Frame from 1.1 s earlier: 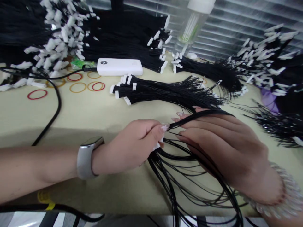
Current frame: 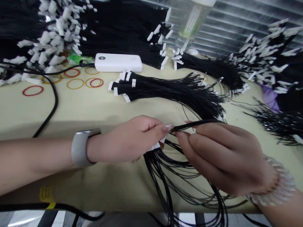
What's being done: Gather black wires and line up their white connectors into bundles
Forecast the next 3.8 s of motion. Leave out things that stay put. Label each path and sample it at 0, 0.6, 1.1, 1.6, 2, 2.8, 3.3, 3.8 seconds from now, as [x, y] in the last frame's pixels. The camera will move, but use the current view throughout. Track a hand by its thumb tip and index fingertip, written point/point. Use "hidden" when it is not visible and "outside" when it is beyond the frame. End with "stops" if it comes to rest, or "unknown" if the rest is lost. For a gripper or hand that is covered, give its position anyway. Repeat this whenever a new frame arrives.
looped black wire bundle with white connectors: [176, 164] [176, 161] [177, 162] [178, 163] [178, 165] [178, 163] [181, 155] [182, 156]
left hand: [173, 125]/[157, 144] [170, 128]/[160, 143] [169, 128]/[158, 143] [173, 125]/[161, 145] [175, 125]/[158, 145] [171, 124]/[160, 144] [165, 114]/[156, 132] [161, 108]/[154, 127]
right hand: [186, 149]/[184, 149] [188, 144]/[190, 151] [187, 147]/[189, 151] [189, 143]/[192, 153] [187, 144]/[190, 154] [185, 141]/[181, 137] [192, 137]/[207, 123] [178, 151]/[173, 152]

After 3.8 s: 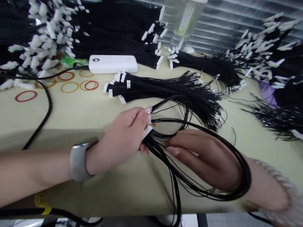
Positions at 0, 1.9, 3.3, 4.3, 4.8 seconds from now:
looped black wire bundle with white connectors: [178, 158] [183, 158] [177, 165] [180, 156] [181, 143]
left hand: [154, 109]/[149, 128] [159, 122]/[151, 140] [163, 127]/[151, 145] [157, 112]/[151, 132] [144, 100]/[143, 118]

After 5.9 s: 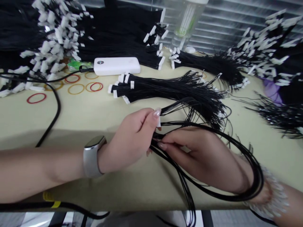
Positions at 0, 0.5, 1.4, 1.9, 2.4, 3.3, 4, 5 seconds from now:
looped black wire bundle with white connectors: [185, 154] [185, 156] [186, 157] [187, 143] [189, 151] [182, 159] [180, 162] [178, 165]
left hand: [160, 112]/[153, 129] [161, 114]/[154, 131] [162, 115]/[156, 132] [159, 107]/[153, 126] [161, 115]/[156, 134] [164, 118]/[156, 136] [168, 119]/[158, 140] [170, 123]/[159, 142]
right hand: [167, 146]/[164, 154] [168, 149]/[172, 159] [171, 151]/[173, 161] unknown

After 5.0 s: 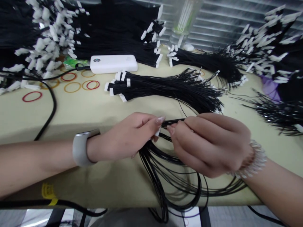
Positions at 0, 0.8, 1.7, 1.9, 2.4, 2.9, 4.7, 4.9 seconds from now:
looped black wire bundle with white connectors: [171, 161] [173, 156] [174, 157] [173, 157] [173, 159] [182, 150] stops
left hand: [164, 120]/[154, 139] [163, 114]/[152, 133] [161, 113]/[154, 132] [161, 112]/[153, 132] [164, 116]/[153, 135] [156, 105]/[152, 124] [161, 112]/[153, 128] [160, 113]/[153, 129]
right hand: [169, 140]/[180, 140] [177, 134]/[181, 135] [183, 130]/[181, 127] [182, 130]/[179, 128] [176, 131]/[175, 131] [188, 126]/[209, 122] unknown

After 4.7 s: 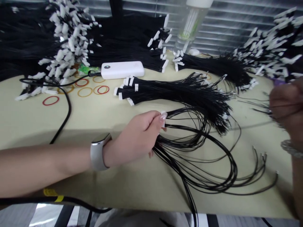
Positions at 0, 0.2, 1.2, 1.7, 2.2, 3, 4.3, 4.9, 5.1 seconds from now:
looped black wire bundle with white connectors: [192, 151] [191, 152] [186, 158] [187, 166] [187, 150] [186, 145] [191, 149] [186, 152] [184, 153]
left hand: [169, 116]/[161, 132] [168, 117]/[161, 132] [168, 120]/[159, 137] [171, 126]/[161, 140] [164, 114]/[159, 130] [161, 108]/[157, 124] [165, 116]/[159, 132] [163, 116]/[159, 134] [162, 116]/[159, 134]

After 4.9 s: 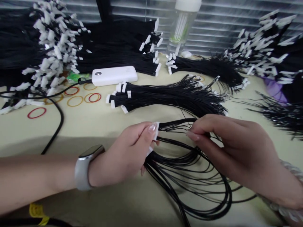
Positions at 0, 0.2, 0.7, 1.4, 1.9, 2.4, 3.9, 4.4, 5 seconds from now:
looped black wire bundle with white connectors: [184, 165] [182, 166] [181, 167] [182, 177] [187, 155] [188, 163] [187, 160] [190, 161] [180, 157]
left hand: [157, 127]/[154, 145] [156, 126]/[154, 145] [158, 126]/[153, 146] [167, 136]/[153, 155] [152, 115]/[153, 132] [159, 120]/[154, 139] [159, 122]/[153, 140] [161, 126]/[155, 143] [160, 124]/[154, 142]
right hand: [197, 140]/[195, 139] [196, 144]/[192, 140] [198, 146]/[190, 146] [187, 158]/[183, 156] [209, 153]/[237, 163] [171, 161]/[166, 171] [200, 138]/[201, 140] [258, 90]/[247, 77] [187, 135]/[190, 140]

